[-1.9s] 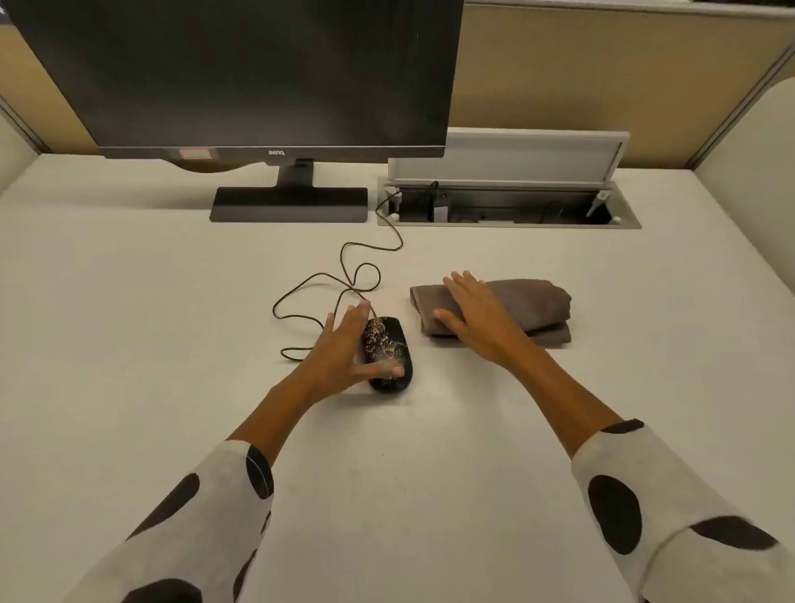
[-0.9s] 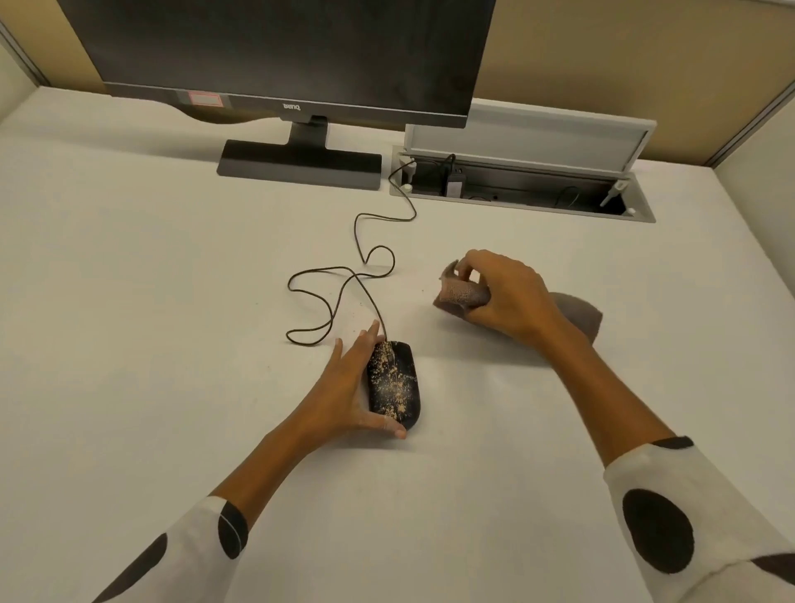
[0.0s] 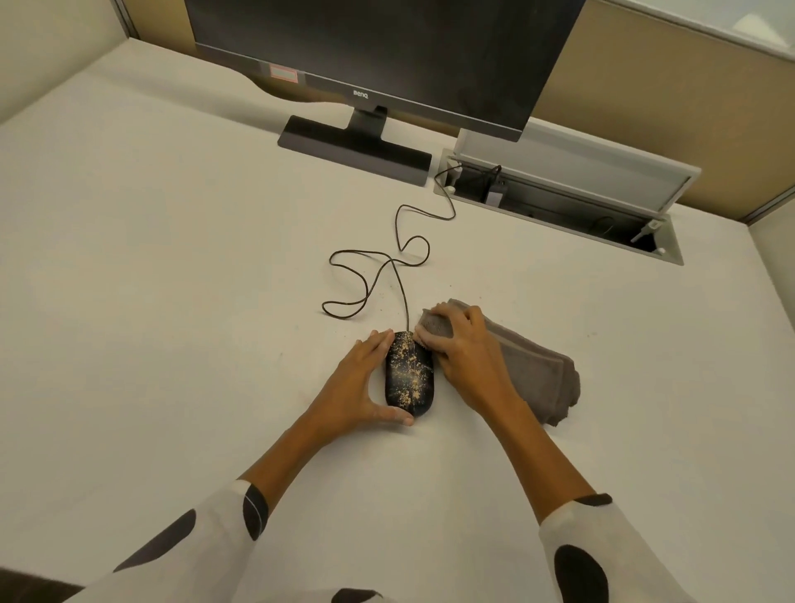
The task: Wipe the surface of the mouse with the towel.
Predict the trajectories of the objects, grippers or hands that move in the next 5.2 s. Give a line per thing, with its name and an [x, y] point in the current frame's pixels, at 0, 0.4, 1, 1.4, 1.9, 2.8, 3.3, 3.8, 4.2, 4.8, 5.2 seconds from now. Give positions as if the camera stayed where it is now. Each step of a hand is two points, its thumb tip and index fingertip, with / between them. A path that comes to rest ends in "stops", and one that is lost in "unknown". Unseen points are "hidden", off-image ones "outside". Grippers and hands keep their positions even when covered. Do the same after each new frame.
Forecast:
gray folded towel: [512, 362] [503, 361] [503, 371] [507, 384] [508, 410] [508, 422] [504, 423] [505, 420] [502, 424] [500, 420] [502, 436]
right hand: [437, 354]/[422, 333] [429, 346]/[416, 322] [435, 354]/[416, 325] [435, 351]/[418, 326] [437, 379]/[416, 346] [432, 368]/[417, 341] [431, 377]/[414, 347] [431, 357]/[413, 335] [428, 371]/[413, 344] [429, 350]/[413, 332] [435, 383]/[427, 350]

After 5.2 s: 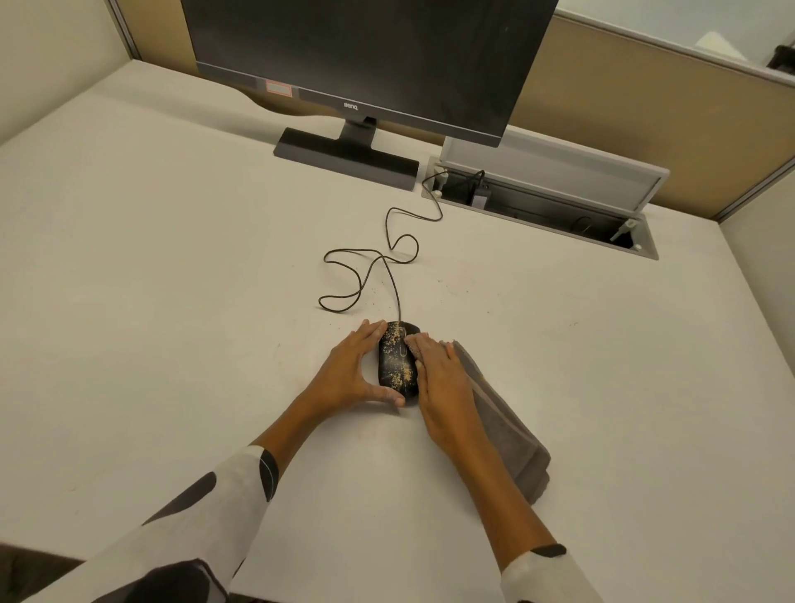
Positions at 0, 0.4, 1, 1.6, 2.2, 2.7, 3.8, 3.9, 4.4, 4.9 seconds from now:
gray folded towel: [489, 416] [501, 452] [479, 403] [491, 460] [485, 434] [493, 466] [490, 443] [490, 450] [455, 401] [484, 445]
left hand: [406, 401]/[383, 320] [406, 401]/[383, 320] [407, 401]/[385, 319] [401, 389]/[383, 319] [406, 391]/[382, 315] [404, 385]/[382, 314] [401, 387]/[384, 316] [398, 385]/[384, 316] [408, 395]/[385, 316] [405, 392]/[383, 317]
right hand: [425, 367]/[417, 338] [434, 401]/[416, 367] [420, 351]/[401, 326] [414, 432]/[394, 382] [428, 377]/[418, 331] [419, 417]/[409, 376] [423, 401]/[407, 366] [417, 411]/[402, 376] [430, 330]/[408, 309] [429, 396]/[405, 364]

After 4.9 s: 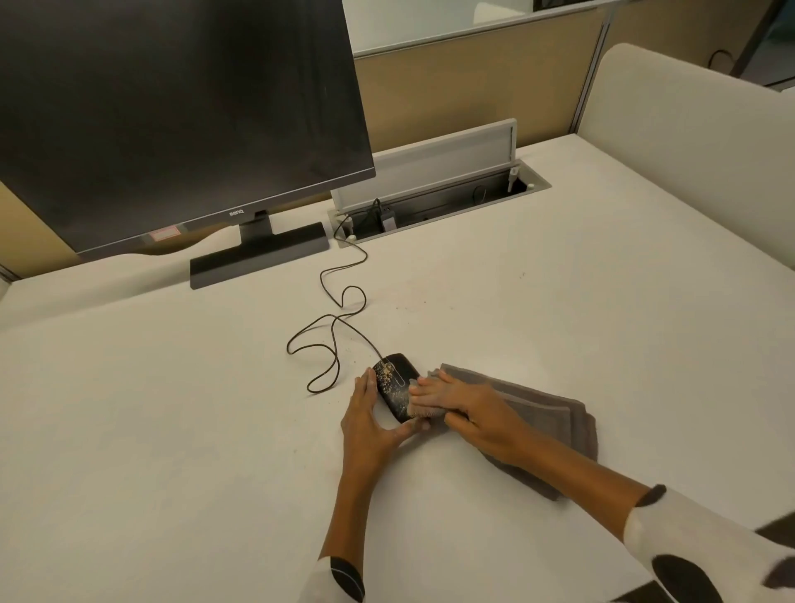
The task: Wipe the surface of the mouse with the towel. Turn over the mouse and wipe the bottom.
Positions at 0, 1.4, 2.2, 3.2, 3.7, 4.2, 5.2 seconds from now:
gray folded towel: [515, 419] [524, 413] [535, 412] [507, 399] [531, 401] [519, 413] [518, 425]
left hand: [426, 419]/[370, 368] [411, 429]/[405, 368] [404, 423]/[388, 362] [399, 420]/[380, 373] [422, 420]/[385, 386] [423, 417]/[384, 387] [416, 433]/[382, 390]
right hand: [447, 409]/[411, 396] [470, 366]/[464, 349] [467, 398]/[440, 380] [452, 416]/[420, 377] [454, 378]/[436, 342] [451, 400]/[431, 360] [463, 445]/[425, 419]

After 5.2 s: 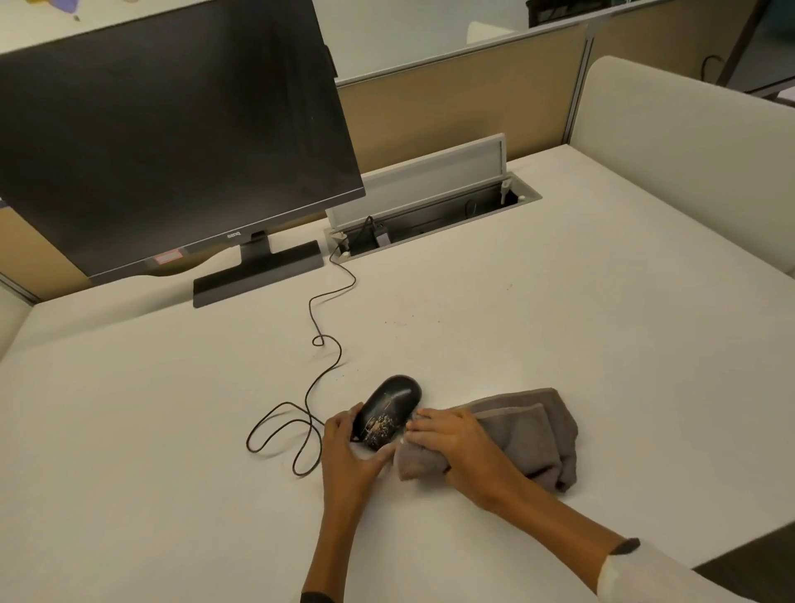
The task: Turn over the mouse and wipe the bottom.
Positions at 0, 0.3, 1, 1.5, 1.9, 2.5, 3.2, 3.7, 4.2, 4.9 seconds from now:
black wired mouse: [386, 413] [383, 418] [375, 424] [384, 408] [383, 406] [383, 402] [383, 401] [378, 395] [375, 397] [383, 397]
gray folded towel: [497, 438] [485, 405] [472, 400] [479, 431] [462, 436] [441, 434] [431, 434] [435, 420] [445, 412] [430, 433]
left hand: [398, 446]/[365, 404] [394, 449]/[364, 406] [393, 449]/[361, 410] [389, 455]/[360, 412] [377, 455]/[357, 411] [365, 451]/[352, 410] [360, 441]/[352, 410] [352, 447]/[348, 413] [346, 447]/[348, 414] [345, 442]/[349, 413]
right hand: [444, 458]/[405, 433] [419, 394]/[398, 358] [426, 402]/[389, 365] [438, 445]/[393, 405] [412, 462]/[378, 426] [391, 463]/[362, 447] [386, 469]/[353, 454] [390, 448]/[362, 430] [400, 440]/[376, 413] [393, 467]/[359, 441]

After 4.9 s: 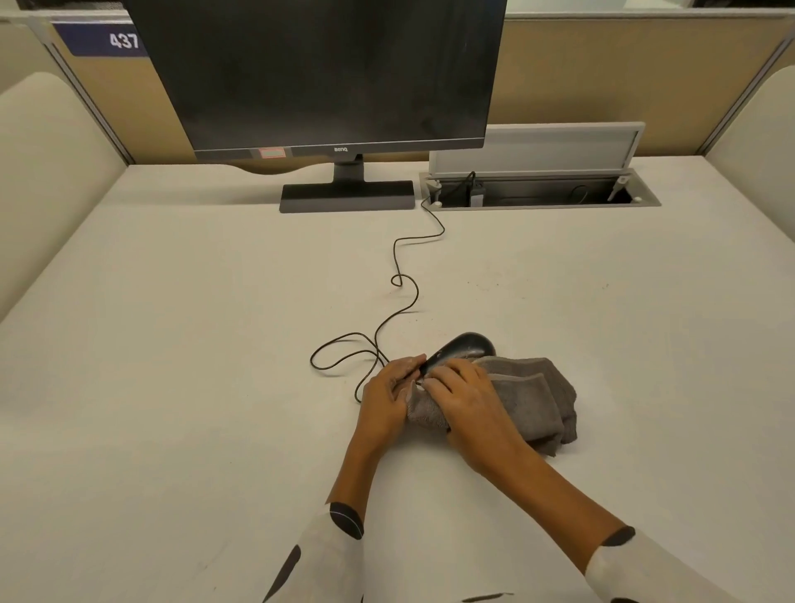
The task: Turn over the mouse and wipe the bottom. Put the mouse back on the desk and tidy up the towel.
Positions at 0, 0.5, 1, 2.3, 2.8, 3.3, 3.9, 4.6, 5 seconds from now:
black wired mouse: [457, 352] [458, 355] [457, 346] [438, 369] [448, 358] [458, 346] [452, 356] [458, 344] [391, 296]
gray folded towel: [503, 400] [514, 414] [517, 403] [507, 363] [493, 376] [482, 394] [487, 413] [568, 351] [538, 306]
left hand: [412, 382]/[423, 356] [410, 382]/[424, 355] [407, 383]/[423, 356] [415, 385]/[413, 346] [409, 382]/[421, 352] [389, 364]/[404, 358] [391, 357]/[394, 353] [469, 366]/[439, 330] [367, 318]/[380, 267]
right hand: [454, 420]/[429, 385] [466, 427]/[442, 389] [474, 406]/[452, 373] [440, 343]/[447, 314] [434, 391]/[426, 326] [430, 425]/[420, 389] [421, 421]/[405, 404] [543, 325]/[576, 304] [482, 305]/[508, 265]

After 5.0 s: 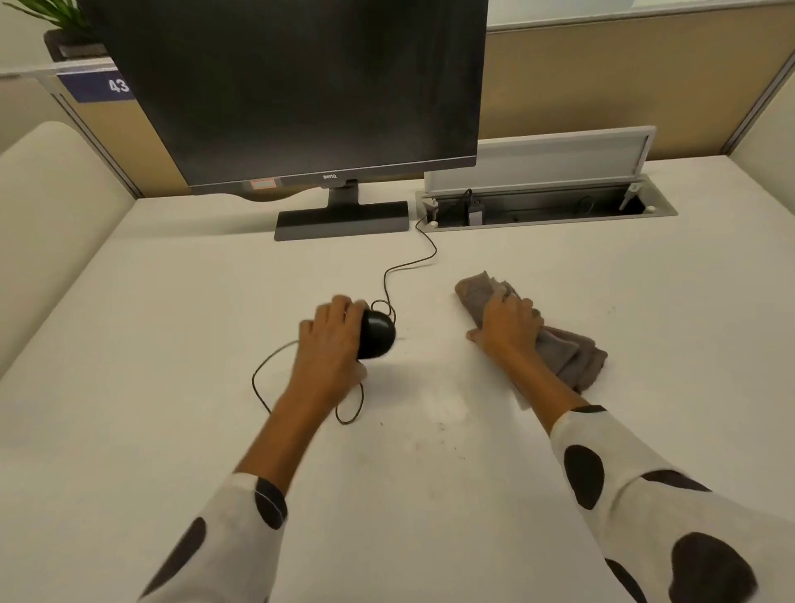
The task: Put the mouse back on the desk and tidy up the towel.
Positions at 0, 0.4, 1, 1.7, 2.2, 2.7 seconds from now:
black wired mouse: [370, 334] [363, 316] [429, 374] [433, 381] stops
gray folded towel: [534, 336] [461, 365] [565, 398] [543, 308] [527, 312] [537, 306]
left hand: [346, 358]/[358, 304] [336, 340]/[374, 295] [399, 391]/[447, 372] [382, 391]/[414, 340] [409, 402]/[401, 360] [418, 405]/[410, 363]
right hand: [474, 335]/[502, 292] [417, 383]/[391, 353] [566, 405]/[524, 408] [507, 322]/[488, 283] [551, 326]/[557, 288] [586, 284]/[601, 280]

